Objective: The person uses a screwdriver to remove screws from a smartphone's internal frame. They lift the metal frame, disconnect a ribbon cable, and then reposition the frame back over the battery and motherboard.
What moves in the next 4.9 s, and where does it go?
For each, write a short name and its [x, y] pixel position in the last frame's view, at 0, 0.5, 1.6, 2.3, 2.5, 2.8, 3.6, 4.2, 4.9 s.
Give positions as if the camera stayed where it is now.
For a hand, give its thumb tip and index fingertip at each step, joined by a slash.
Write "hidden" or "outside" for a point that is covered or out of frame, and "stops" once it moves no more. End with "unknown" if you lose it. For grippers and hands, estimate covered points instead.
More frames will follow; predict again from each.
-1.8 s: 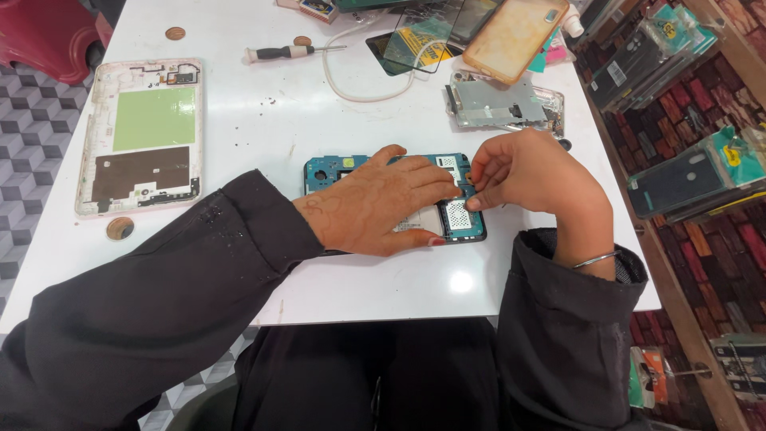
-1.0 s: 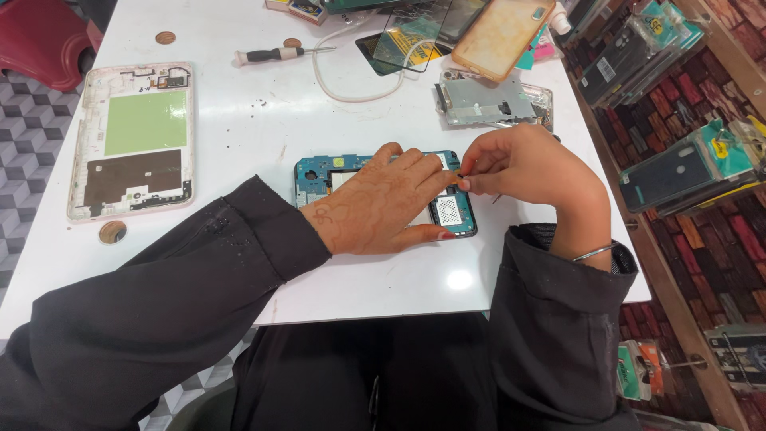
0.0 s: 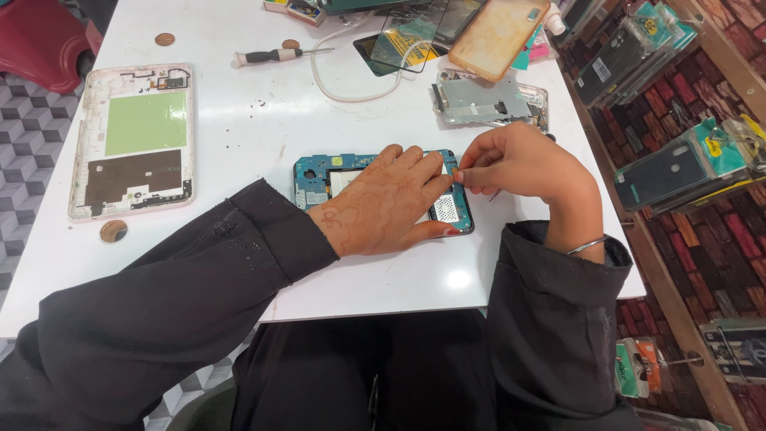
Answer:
left hand: [454, 237]/[443, 182] [453, 240]/[441, 186] [301, 192]/[284, 163] [311, 185]/[290, 166] stops
right hand: [461, 178]/[465, 173] [464, 176]/[465, 172] [435, 168]/[438, 138] [333, 206]/[322, 191] [332, 209]/[321, 193] [337, 208]/[323, 195] [331, 206]/[326, 195] [335, 208]/[332, 194] [339, 197]/[339, 189]

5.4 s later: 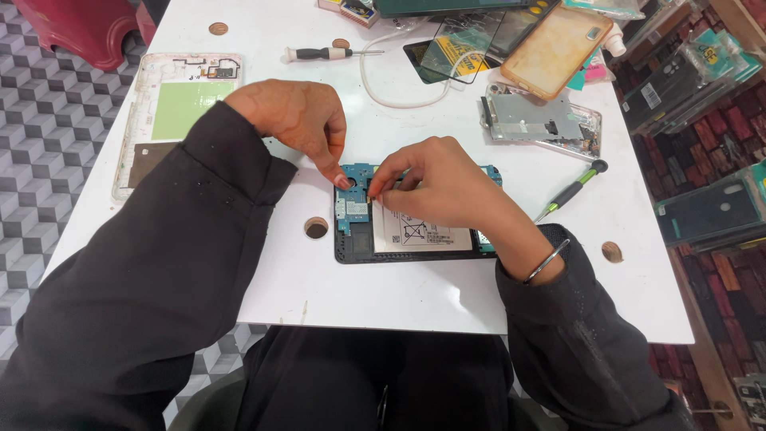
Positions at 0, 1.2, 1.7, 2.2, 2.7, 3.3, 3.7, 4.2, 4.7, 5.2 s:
left hand: [340, 190]/[324, 164] [338, 195]/[325, 165] [337, 196]/[327, 166] [338, 197]/[328, 167] [338, 197]/[329, 167] [339, 197]/[328, 168] [338, 196]/[329, 167] [340, 197]/[331, 166] [349, 201]/[351, 171] [362, 209]/[361, 171]
right hand: [385, 202]/[375, 195] [370, 200]/[358, 170] [365, 200]/[358, 166] [366, 198]/[360, 155] [365, 202]/[359, 155] [366, 203]/[362, 156] [364, 202]/[361, 157] [366, 202]/[370, 170] [374, 140]/[395, 130] [434, 102]/[458, 110]

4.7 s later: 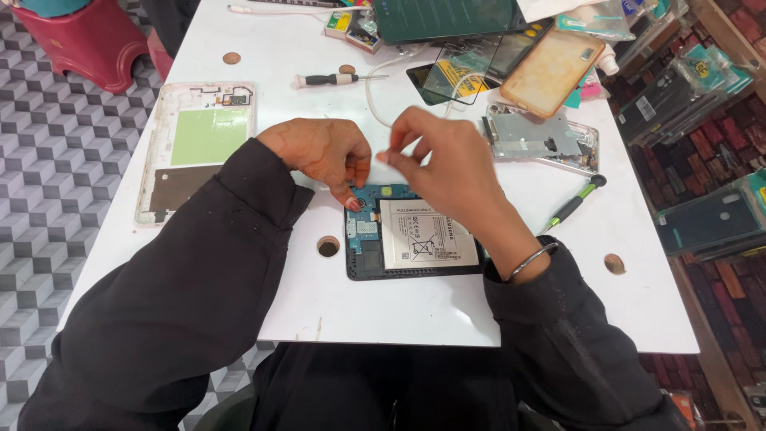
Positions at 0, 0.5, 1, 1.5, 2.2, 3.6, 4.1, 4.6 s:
left hand: [354, 216]/[355, 187] [367, 223]/[365, 187] [369, 221]/[370, 178] [400, 227]/[395, 174] [452, 281]/[446, 163] [465, 256]/[413, 166] [464, 250]/[410, 157] [458, 246]/[411, 152]
right hand: [378, 158]/[397, 148] [433, 120]/[456, 128] [459, 100]/[484, 110] [482, 189]/[511, 193] [510, 207]/[511, 186] [455, 155]/[484, 144] [485, 167]/[505, 158] [510, 167]/[504, 156]

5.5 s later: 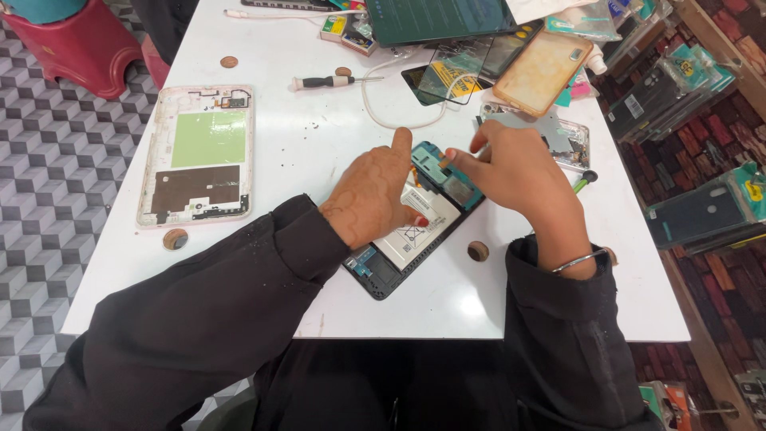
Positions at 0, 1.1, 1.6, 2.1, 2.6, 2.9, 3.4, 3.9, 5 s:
opened tablet with blue circuit board and white battery: [407, 220] [411, 203] [409, 202] [410, 201] [409, 202] [408, 202] [408, 202] [409, 202] [410, 208]
left hand: [421, 226]/[403, 155] [440, 221]/[406, 125] [406, 169]/[402, 162] [395, 147]/[397, 157] [398, 153]/[399, 160] [397, 152]/[398, 159] [398, 153]/[399, 159] [397, 153]/[400, 159] [432, 258]/[407, 167]
right hand: [451, 156]/[479, 156] [452, 114]/[468, 115] [431, 139]/[433, 129] [419, 159]/[414, 150] [420, 163]/[416, 151] [419, 164]/[416, 150] [419, 164]/[415, 149] [418, 164]/[416, 151] [426, 173]/[421, 147]

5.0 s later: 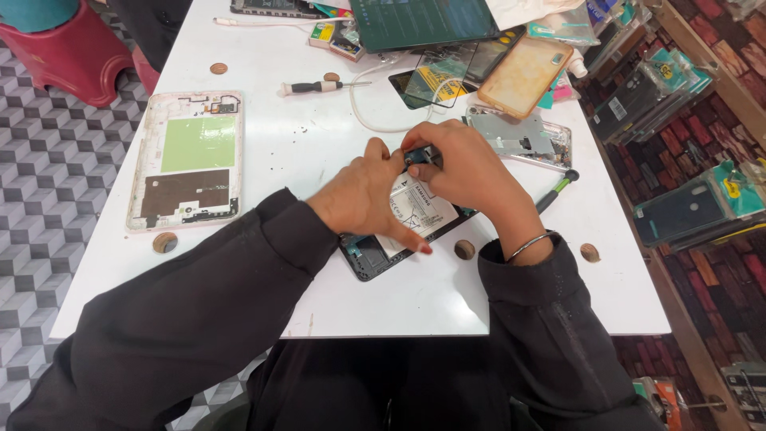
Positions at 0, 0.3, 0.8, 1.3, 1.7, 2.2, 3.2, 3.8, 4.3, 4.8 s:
opened tablet with blue circuit board and white battery: [399, 208] [400, 211] [377, 216] stops
black and green screwdriver: [546, 200] [546, 200] [546, 200] [537, 196] [472, 178] [455, 182] [457, 184] [455, 184] [461, 184] [460, 174]
left hand: [421, 257]/[396, 168] [410, 263]/[396, 174] [365, 264]/[399, 179] [406, 200]/[397, 179] [399, 199]/[398, 180] [399, 200]/[398, 183] [401, 200]/[397, 172] [399, 199]/[398, 177] [409, 205]/[396, 180] [410, 207]/[397, 183]
right hand: [414, 173]/[408, 148] [412, 178]/[413, 154] [458, 145]/[454, 145] [548, 209]/[539, 181] [484, 181]/[476, 167] [467, 184]/[457, 169] [463, 183]/[465, 174] [466, 182]/[463, 170] [467, 181]/[464, 169] [464, 170]/[466, 160]

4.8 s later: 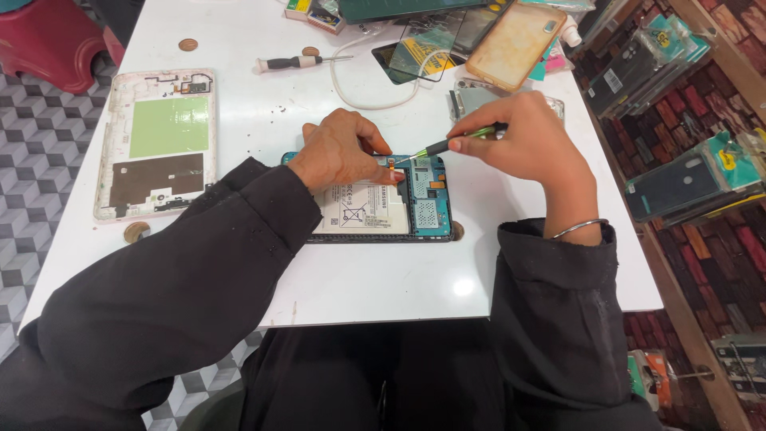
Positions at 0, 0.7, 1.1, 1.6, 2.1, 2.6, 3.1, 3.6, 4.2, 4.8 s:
opened tablet with blue circuit board and white battery: [365, 198] [370, 196] [363, 197] [361, 195] [366, 195] [402, 195] [404, 195] [400, 196] [409, 201] [409, 201]
black and green screwdriver: [445, 145] [474, 89] [415, 140] [406, 140] [407, 140] [450, 126] [433, 157] [411, 167] [334, 177] [335, 179]
left hand: [399, 186]/[386, 161] [402, 169]/[388, 164] [229, 118]/[215, 98] [235, 141]/[240, 129] [263, 131]/[254, 120] [381, 172]/[381, 165] [347, 164]/[339, 150] [319, 178]/[314, 157] [315, 168]/[319, 155] [316, 169]/[317, 155]
right hand: [454, 145]/[456, 135] [457, 78]/[458, 82] [385, 159]/[403, 149] [377, 182]/[392, 144] [388, 206]/[392, 144] [418, 161]/[437, 130] [404, 185]/[404, 171] [389, 194]/[385, 180] [328, 193]/[316, 180] [333, 192]/[318, 183]

